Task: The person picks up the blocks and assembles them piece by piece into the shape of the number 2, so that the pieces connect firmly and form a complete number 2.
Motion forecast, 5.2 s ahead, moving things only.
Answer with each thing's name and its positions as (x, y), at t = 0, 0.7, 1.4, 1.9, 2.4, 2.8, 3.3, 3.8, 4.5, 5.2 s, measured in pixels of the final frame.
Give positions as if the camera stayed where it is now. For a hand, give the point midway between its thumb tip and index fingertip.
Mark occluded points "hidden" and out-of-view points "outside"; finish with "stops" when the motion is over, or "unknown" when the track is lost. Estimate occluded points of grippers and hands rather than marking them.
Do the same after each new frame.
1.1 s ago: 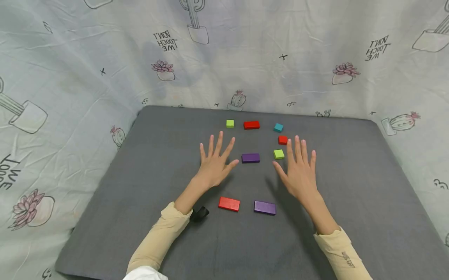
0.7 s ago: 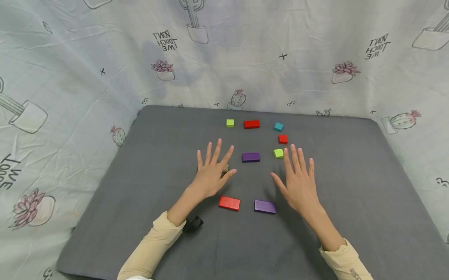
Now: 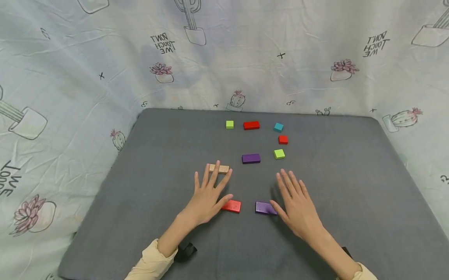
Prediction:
red rectangular block: (231, 206) (231, 206) (229, 205) (224, 202) stops
light purple rectangular block: (266, 208) (266, 208) (266, 208) (266, 208) (266, 208) (266, 208) (266, 208) (264, 206) (257, 202) (251, 199)
left hand: (230, 184) (230, 204) (230, 209) (225, 208) (224, 206) stops
right hand: (272, 189) (268, 206) (269, 206) (269, 206) (269, 206) (269, 206) (268, 207) (263, 210) (257, 207) (250, 202)

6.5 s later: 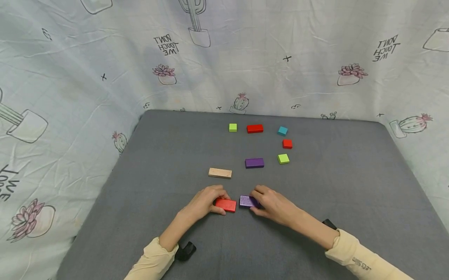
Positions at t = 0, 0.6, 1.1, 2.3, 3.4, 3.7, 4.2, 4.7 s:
light purple rectangular block: (250, 202) (248, 204) (246, 203) (242, 203) (239, 207) stops
right hand: (248, 205) (247, 206) (245, 207) (232, 207) (228, 211) stops

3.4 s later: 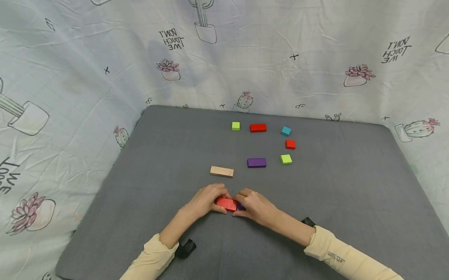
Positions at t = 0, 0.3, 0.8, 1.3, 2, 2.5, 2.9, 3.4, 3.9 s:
left hand: (227, 210) (227, 210) (226, 206) (221, 172) stops

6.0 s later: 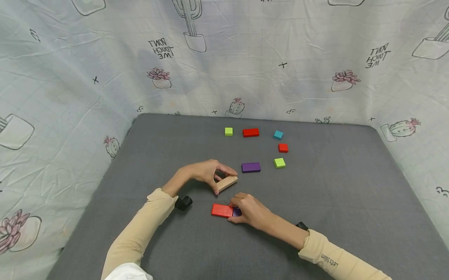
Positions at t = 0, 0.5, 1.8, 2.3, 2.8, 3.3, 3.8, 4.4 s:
natural wood rectangular block: (227, 184) (225, 191) stops
left hand: (226, 186) (224, 194) (228, 193) (226, 194) (225, 193) (220, 206) stops
right hand: (226, 217) (226, 217) (227, 218) (227, 217) (227, 218) (228, 218) (228, 220) (245, 175)

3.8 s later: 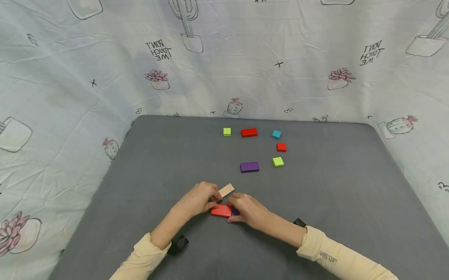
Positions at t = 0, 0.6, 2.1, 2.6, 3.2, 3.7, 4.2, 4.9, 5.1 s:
dark purple rectangular block: (249, 166) (249, 166) (252, 163) (243, 167) (239, 170) (237, 174) stops
right hand: (226, 219) (243, 173) (249, 165) (241, 170) (236, 173) (233, 177) (230, 178) stops

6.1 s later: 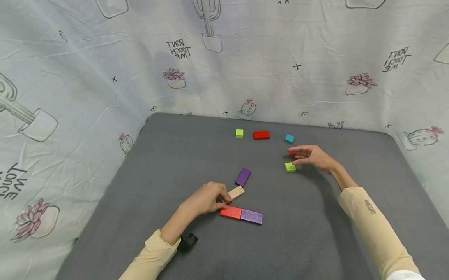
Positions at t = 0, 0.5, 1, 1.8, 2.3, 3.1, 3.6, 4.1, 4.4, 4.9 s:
lime green square block: (290, 166) (289, 165) (284, 155) (266, 154) (258, 156) (249, 164) stops
right hand: (291, 158) (288, 168) (282, 157) (263, 154) (255, 157) (246, 165) (247, 167) (247, 166) (248, 163) (290, 143)

